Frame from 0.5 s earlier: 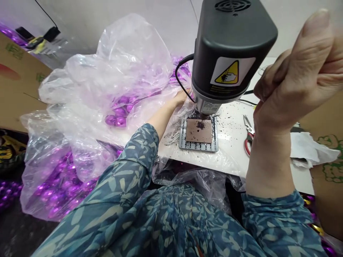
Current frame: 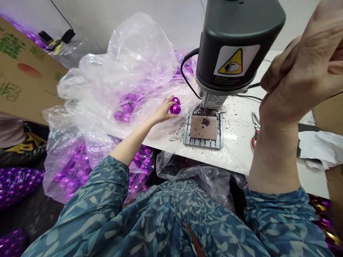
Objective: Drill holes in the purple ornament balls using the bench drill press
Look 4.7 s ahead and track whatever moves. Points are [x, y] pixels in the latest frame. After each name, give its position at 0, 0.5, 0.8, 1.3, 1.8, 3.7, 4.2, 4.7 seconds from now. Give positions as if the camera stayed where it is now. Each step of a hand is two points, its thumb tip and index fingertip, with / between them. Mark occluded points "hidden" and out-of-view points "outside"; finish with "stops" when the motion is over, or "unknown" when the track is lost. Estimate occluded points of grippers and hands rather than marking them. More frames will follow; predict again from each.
drill press feed lever with red knob: [257, 85] [256, 85] [252, 85] [248, 85] [248, 86] hidden hidden [251, 88]
purple ornament ball: [175, 109] [174, 115] [189, 117] [198, 122] [203, 125] [189, 155] hidden hidden
left hand: [178, 116]/[177, 106] [178, 116]/[177, 112] [191, 116]/[191, 113] [198, 120]/[195, 116] [206, 131]/[201, 119] [193, 159]/[192, 151] [175, 133]/[179, 131] [181, 92]/[179, 91]

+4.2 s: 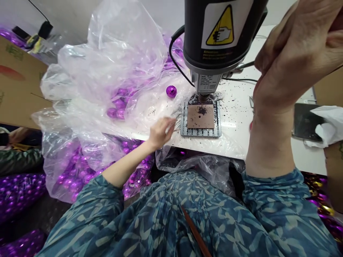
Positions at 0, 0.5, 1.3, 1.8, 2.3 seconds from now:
drill press feed lever with red knob: hidden [248, 65] [249, 67] [257, 55] [266, 41]
purple ornament ball: [171, 91] [170, 88] [190, 116] [197, 144] [211, 139]
left hand: [172, 125]/[176, 123] [174, 81]/[172, 81] [186, 109]/[192, 112] [189, 140]/[193, 132] [204, 128]/[205, 131]

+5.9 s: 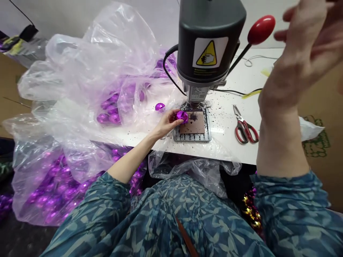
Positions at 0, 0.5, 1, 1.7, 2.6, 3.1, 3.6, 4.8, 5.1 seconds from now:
drill press feed lever with red knob: [245, 50] [240, 58] [235, 68] [227, 89] [230, 82] hidden hidden [232, 79] [232, 80]
purple ornament ball: [182, 117] [190, 118] [192, 120] [192, 120] [190, 118] hidden hidden hidden hidden
purple ornament ball: [160, 107] [160, 107] [160, 107] [160, 107] [160, 107] [160, 107] [161, 107] [186, 116] [190, 118]
left hand: [184, 120]/[181, 111] [192, 125]/[189, 113] [195, 127]/[191, 114] [195, 127]/[191, 114] [194, 125]/[188, 114] [173, 168]/[181, 163] [166, 108]/[165, 102] [187, 121]/[184, 109] [191, 125]/[188, 111]

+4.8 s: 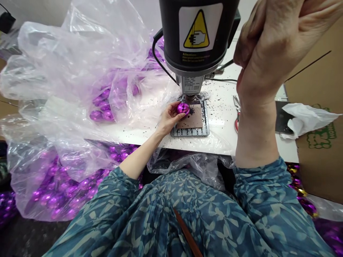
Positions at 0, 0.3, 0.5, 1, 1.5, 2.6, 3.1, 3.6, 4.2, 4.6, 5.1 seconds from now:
drill press feed lever with red knob: [229, 64] [229, 64] [229, 64] [228, 68] [226, 77] [226, 70] [226, 67] [226, 63] [226, 67] [228, 69] [228, 70]
purple ornament ball: [183, 109] [187, 111] [189, 113] [190, 113] [190, 113] [179, 160] hidden hidden hidden hidden hidden
purple ornament ball: hidden hidden hidden hidden hidden hidden hidden hidden [170, 107] [181, 110] [188, 112]
left hand: [184, 115]/[181, 102] [188, 119]/[185, 104] [191, 121]/[187, 107] [193, 119]/[187, 107] [193, 120]/[187, 108] [183, 167]/[183, 160] [157, 100]/[161, 101] [147, 94]/[146, 88] [165, 98]/[170, 98] [182, 112]/[179, 103] [191, 120]/[186, 106]

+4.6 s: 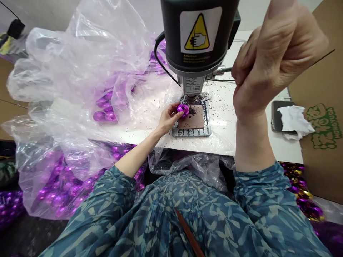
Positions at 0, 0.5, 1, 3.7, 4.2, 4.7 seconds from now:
drill press feed lever with red knob: [228, 70] [228, 71] [227, 72] [228, 58] [229, 59] hidden
purple ornament ball: [183, 111] [189, 113] [191, 114] hidden hidden hidden
left hand: [183, 112]/[180, 104] [192, 120]/[187, 107] [194, 122]/[189, 108] unknown
right hand: [281, 10]/[240, 57] [279, 14]/[237, 65] [271, 27]/[227, 70] outside/[244, 64] outside/[243, 68] unknown

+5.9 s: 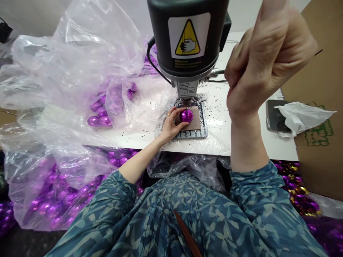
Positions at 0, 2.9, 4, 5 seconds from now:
drill press feed lever with red knob: [221, 72] [218, 62] [222, 70] [218, 77]
purple ornament ball: hidden [143, 86] [184, 115] [186, 115]
left hand: [188, 122]/[184, 110] [145, 85]/[145, 83] [188, 122]/[184, 109] [189, 123]/[184, 109]

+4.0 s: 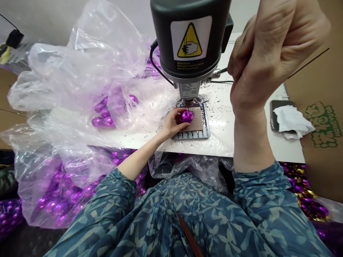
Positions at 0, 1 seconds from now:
drill press feed lever with red knob: [223, 71] [219, 78]

